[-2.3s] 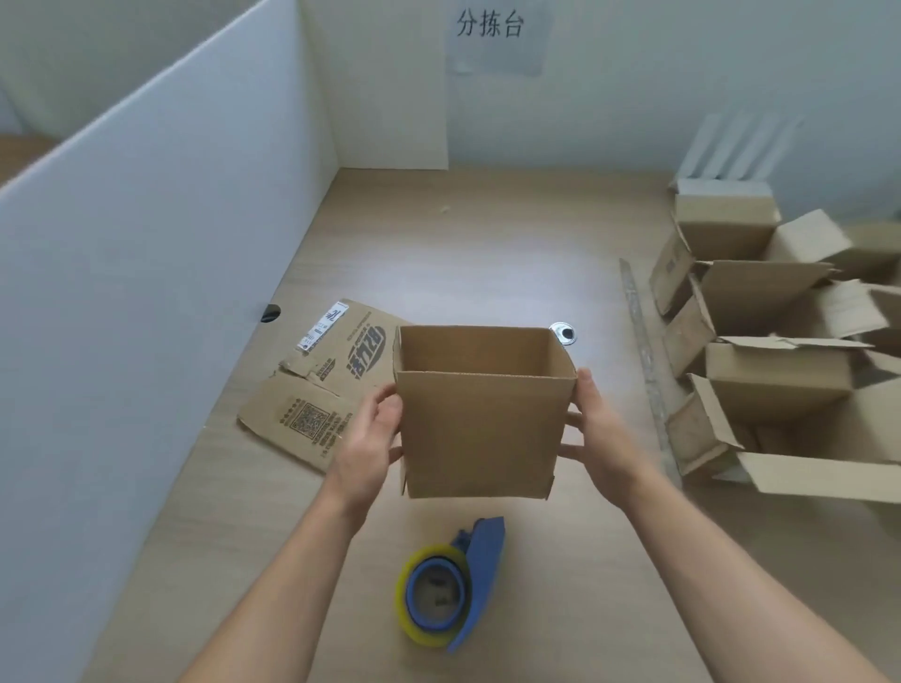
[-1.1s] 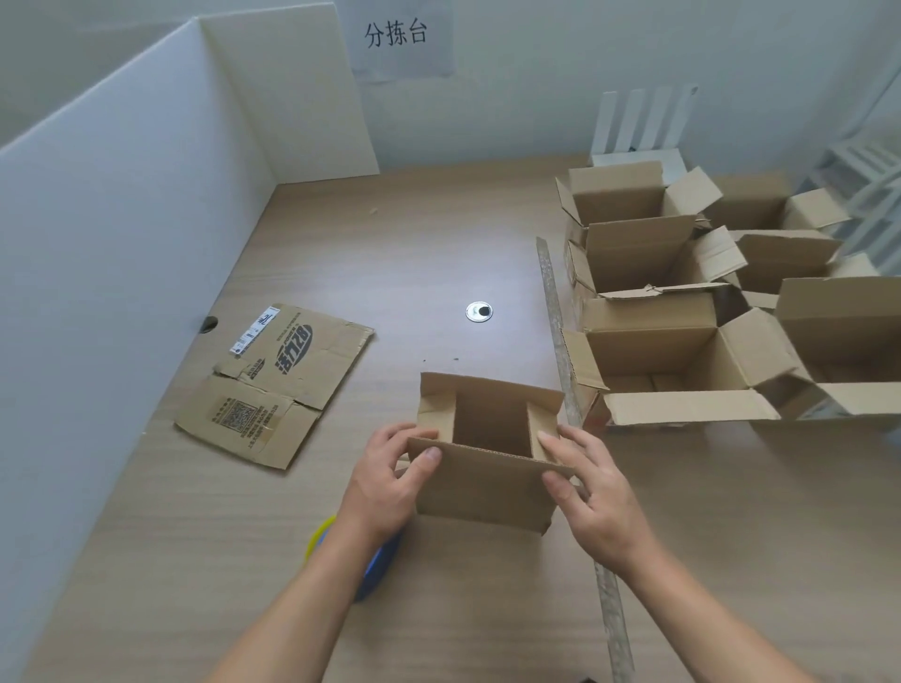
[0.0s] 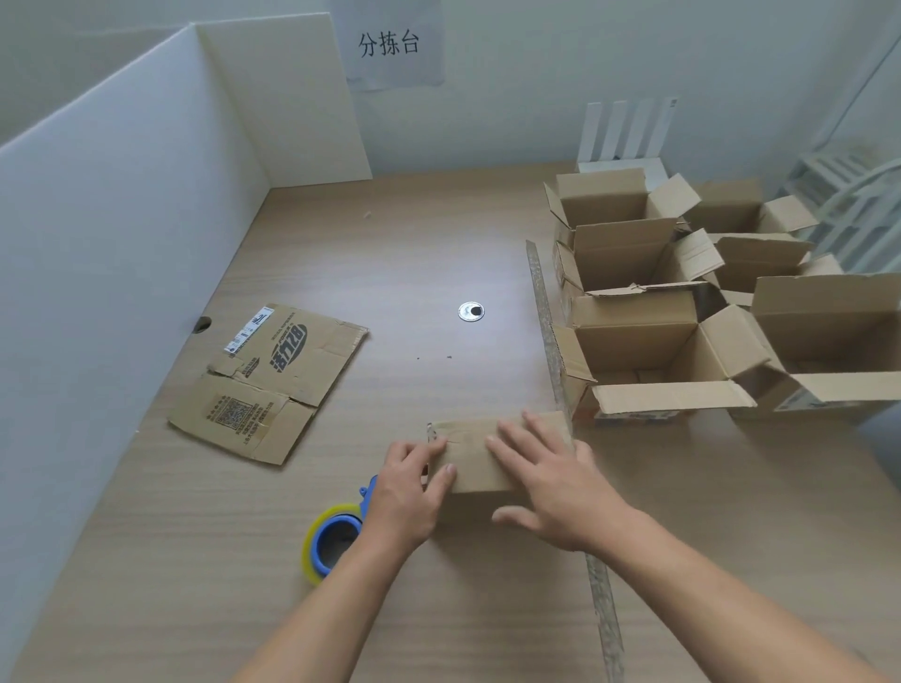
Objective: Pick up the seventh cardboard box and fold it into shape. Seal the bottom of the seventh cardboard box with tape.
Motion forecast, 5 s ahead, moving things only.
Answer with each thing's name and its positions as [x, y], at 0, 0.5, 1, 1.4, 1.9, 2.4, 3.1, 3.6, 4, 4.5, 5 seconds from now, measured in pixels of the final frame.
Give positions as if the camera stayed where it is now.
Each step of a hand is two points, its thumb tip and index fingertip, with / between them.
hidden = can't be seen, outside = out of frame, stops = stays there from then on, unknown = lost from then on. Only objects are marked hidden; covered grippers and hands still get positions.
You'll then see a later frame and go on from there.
small brown cardboard box: [493, 465] [476, 473] [474, 419] [477, 399] [479, 429] [441, 454] [454, 475] [450, 473] [449, 478] [452, 476] [438, 480]
blue tape dispenser with yellow roll: [339, 538] [339, 538] [339, 538] [339, 538] [339, 538] [339, 538] [339, 538] [322, 525] [322, 518] [322, 515] [335, 443]
left hand: [448, 463]/[441, 436] [427, 484]/[414, 443] [406, 431]/[397, 404] [441, 428]/[430, 397] [470, 509]/[474, 502] [428, 534]/[432, 519] [397, 514]/[398, 485] [359, 535]/[340, 484] [357, 529]/[331, 471] [355, 517]/[331, 469] [356, 478]/[365, 424]
right hand: [492, 504]/[490, 431] [469, 507]/[450, 444] [500, 406]/[505, 358] [522, 372]/[531, 340] [489, 424]/[495, 369] [430, 459]/[425, 400] [473, 489]/[454, 439] [461, 481]/[439, 435] [450, 485]/[435, 443] [452, 490]/[438, 459] [441, 475]/[432, 443]

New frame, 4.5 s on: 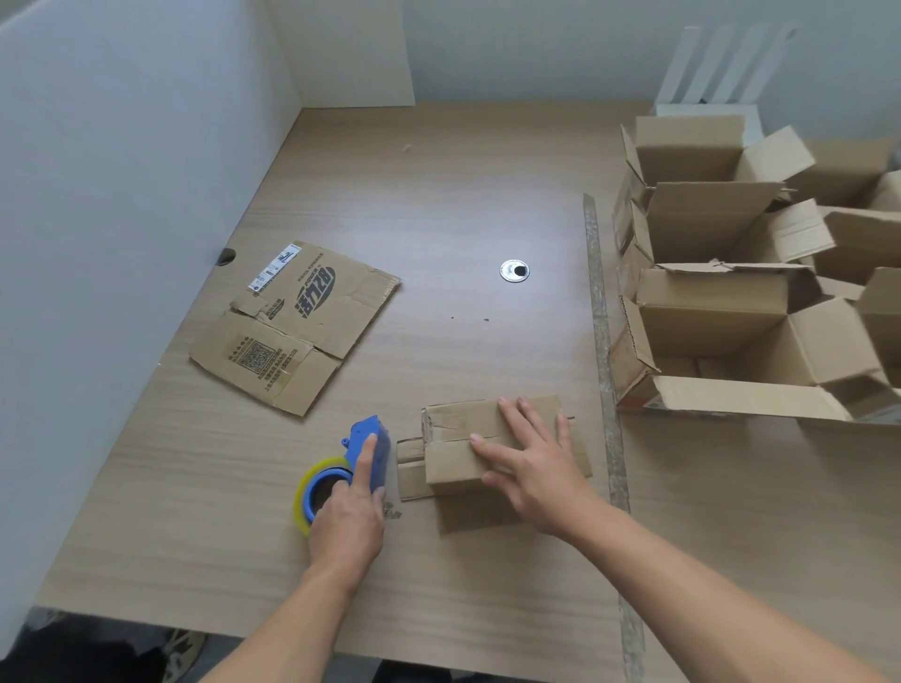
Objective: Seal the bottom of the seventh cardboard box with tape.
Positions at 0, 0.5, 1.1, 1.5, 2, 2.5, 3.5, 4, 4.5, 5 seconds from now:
small brown cardboard box: [486, 458] [471, 461] [467, 496] [473, 488] [476, 482] [476, 482] [467, 489] [434, 475] [376, 472] [337, 469]
blue tape dispenser with yellow roll: [343, 479] [365, 419] [418, 441] [428, 437] [429, 434] [426, 438] [429, 444] [320, 474] [192, 482] [106, 474]
left hand: [377, 482]/[355, 431] [384, 451]/[399, 397] [402, 484]/[455, 450] [412, 480]/[461, 438] [411, 477]/[462, 436] [413, 478]/[461, 441] [422, 477]/[465, 432] [318, 470]/[363, 414] [213, 473]/[265, 433] [121, 470]/[188, 424]
right hand: [483, 471]/[470, 435] [473, 454]/[466, 418] [481, 444]/[469, 434] [505, 425]/[506, 435] [564, 414]/[585, 429] [551, 438]/[570, 445] [505, 436]/[509, 424] [493, 426]/[489, 413] [468, 425]/[467, 409] [440, 430]/[448, 416]

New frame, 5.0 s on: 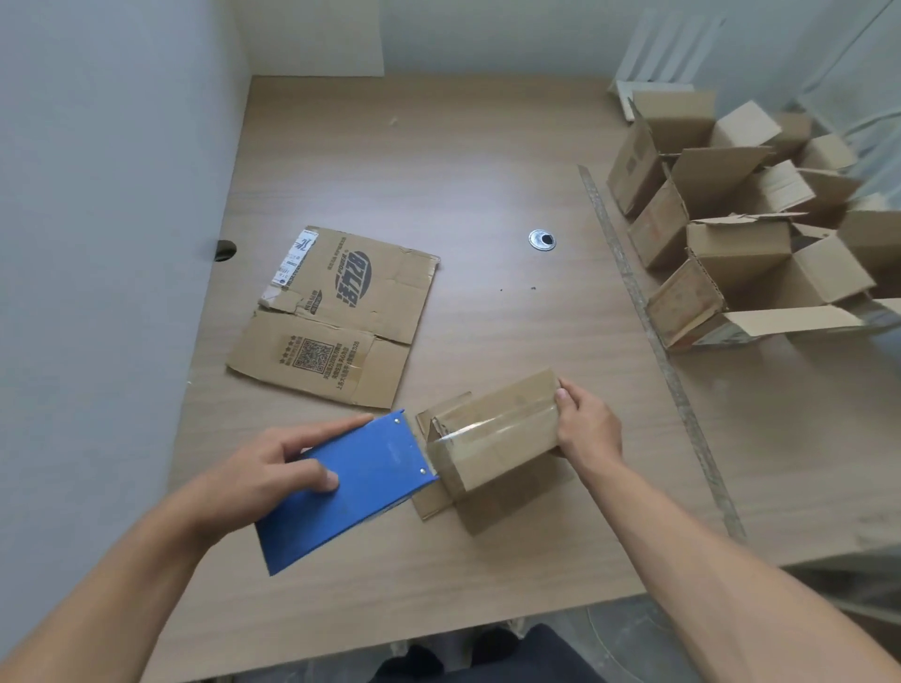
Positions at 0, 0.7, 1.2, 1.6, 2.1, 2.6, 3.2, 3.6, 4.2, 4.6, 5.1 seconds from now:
small brown cardboard box: [497, 445] [468, 458] [474, 458] [433, 496] [436, 481] [438, 476] [442, 480] [435, 506] [419, 501] [430, 471] [426, 462]
blue tape dispenser with yellow roll: [345, 489] [356, 507] [337, 481] [289, 471] [277, 482] stops
left hand: [336, 485]/[379, 424] [358, 495]/[387, 444] [369, 491]/[376, 428] [319, 501]/[314, 452] [423, 456]/[372, 439] [405, 436]/[373, 446] [382, 436]/[370, 455] [371, 471]/[359, 495] [364, 470]/[357, 486] [353, 472]/[337, 430] [374, 521]/[364, 478]
right hand: [564, 392]/[557, 379] [473, 441]/[484, 406] [441, 488]/[467, 449] [448, 463]/[467, 423] [447, 455]/[510, 458] [484, 442]/[506, 464] [497, 438]/[505, 464] [479, 460]/[497, 482] [469, 463]/[488, 482] [497, 434]/[490, 436] [482, 494]/[490, 463]

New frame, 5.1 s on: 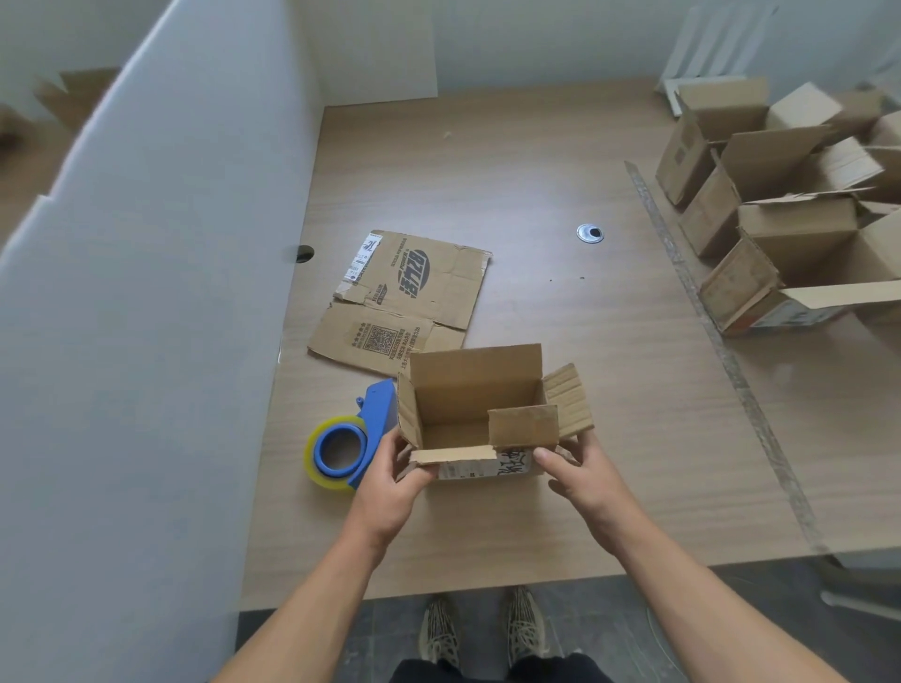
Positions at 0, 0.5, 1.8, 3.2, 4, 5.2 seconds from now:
blue tape dispenser with yellow roll: [352, 441] [352, 441] [352, 441] [357, 426] [370, 433] [369, 492]
left hand: [440, 468]/[430, 433] [413, 413]/[419, 396] [474, 452]/[464, 411] [378, 442]/[359, 388] [352, 482]/[389, 444] [392, 484]/[405, 432]
right hand: [536, 453]/[543, 424] [556, 413]/[554, 384] [511, 438]/[504, 405] [503, 436]/[507, 405] [453, 421]/[426, 407] [546, 446]/[555, 460]

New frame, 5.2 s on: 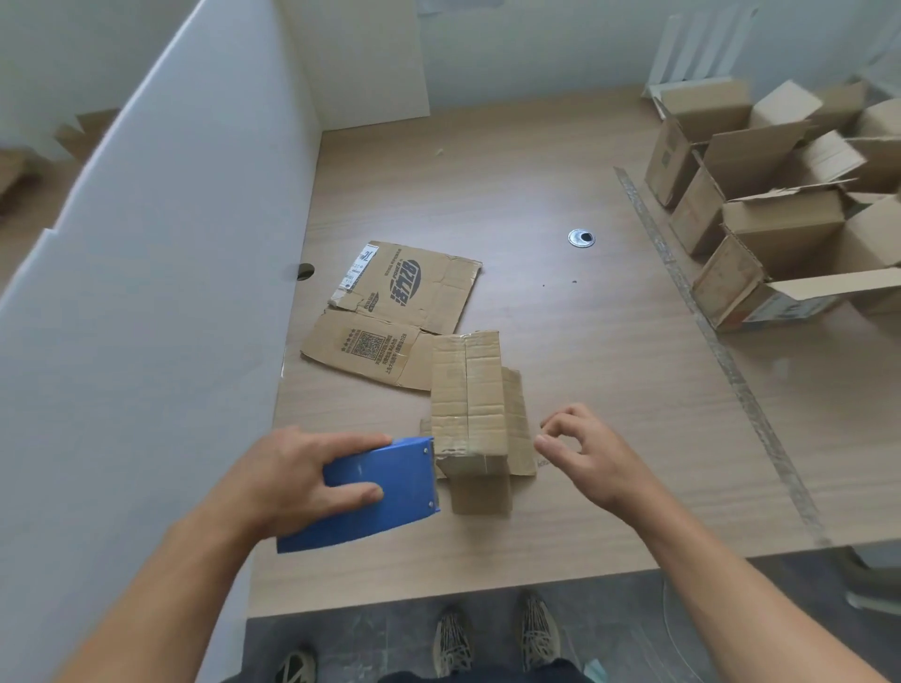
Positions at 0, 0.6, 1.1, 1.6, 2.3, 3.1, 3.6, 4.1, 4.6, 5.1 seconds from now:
small brown cardboard box: [472, 411] [472, 411] [472, 411] [470, 394] [466, 392] [461, 389] [451, 375] [456, 393] [467, 375] [492, 379]
blue tape dispenser with yellow roll: [360, 493] [376, 458] [384, 450] [394, 450] [378, 450] [356, 468] stops
left hand: [381, 485]/[395, 435] [400, 446]/[409, 408] [412, 437]/[421, 405] [420, 435]/[432, 406] [386, 442]/[383, 403] [415, 449]/[417, 435] [436, 426]/[427, 403] [414, 406]/[411, 389] [460, 398]/[462, 382] [420, 366]/[396, 320]
right hand: [534, 444]/[543, 458] [513, 447]/[520, 454] [500, 446]/[500, 466] [510, 442]/[487, 392] [503, 434]/[457, 414] [490, 431]/[504, 408] [473, 410]/[479, 408] [461, 409]/[485, 430] [514, 394]/[520, 412] [553, 372]/[547, 356]

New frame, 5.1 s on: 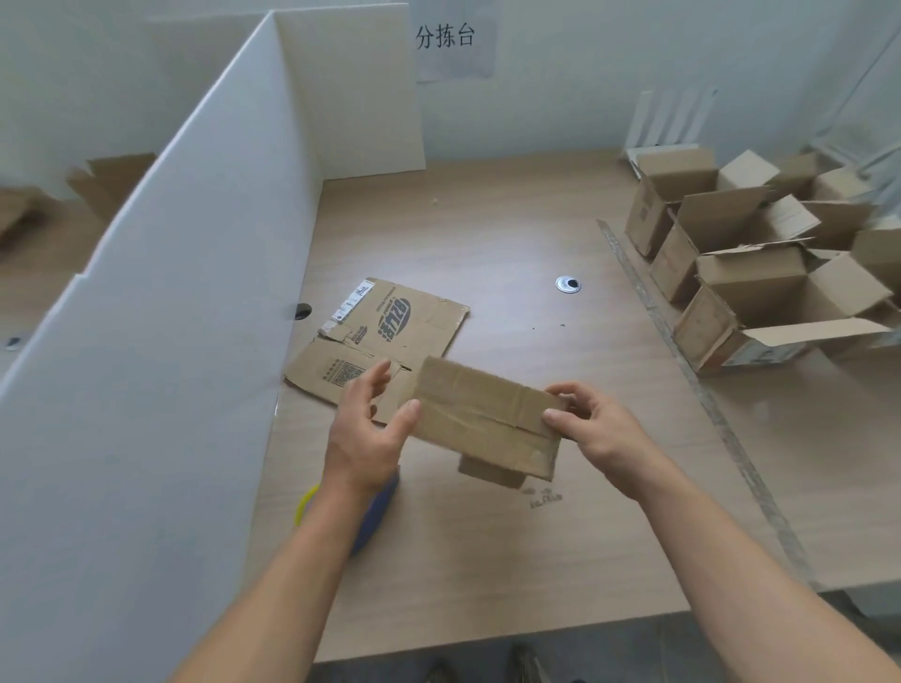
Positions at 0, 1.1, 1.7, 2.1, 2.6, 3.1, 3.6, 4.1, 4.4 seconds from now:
small brown cardboard box: [487, 420] [486, 458] [481, 448] stops
blue tape dispenser with yellow roll: [359, 514] [359, 514] [349, 497] [359, 477] [364, 481] [394, 484] [398, 520] [393, 502] [391, 506]
left hand: [418, 406]/[396, 362] [450, 489]/[446, 465] [377, 499]/[355, 452] [361, 485]/[341, 430] [363, 536]/[379, 473] [391, 543]/[422, 471] [379, 523]/[431, 456] [423, 486]/[440, 450] [419, 491]/[437, 461]
right hand: [545, 414]/[539, 398] [504, 487]/[501, 451] [516, 474]/[513, 444] [504, 458]/[491, 425] [434, 471]/[410, 445] [464, 467]/[451, 460] [569, 494]/[573, 499] [544, 484]/[557, 499] [520, 482]/[533, 481]

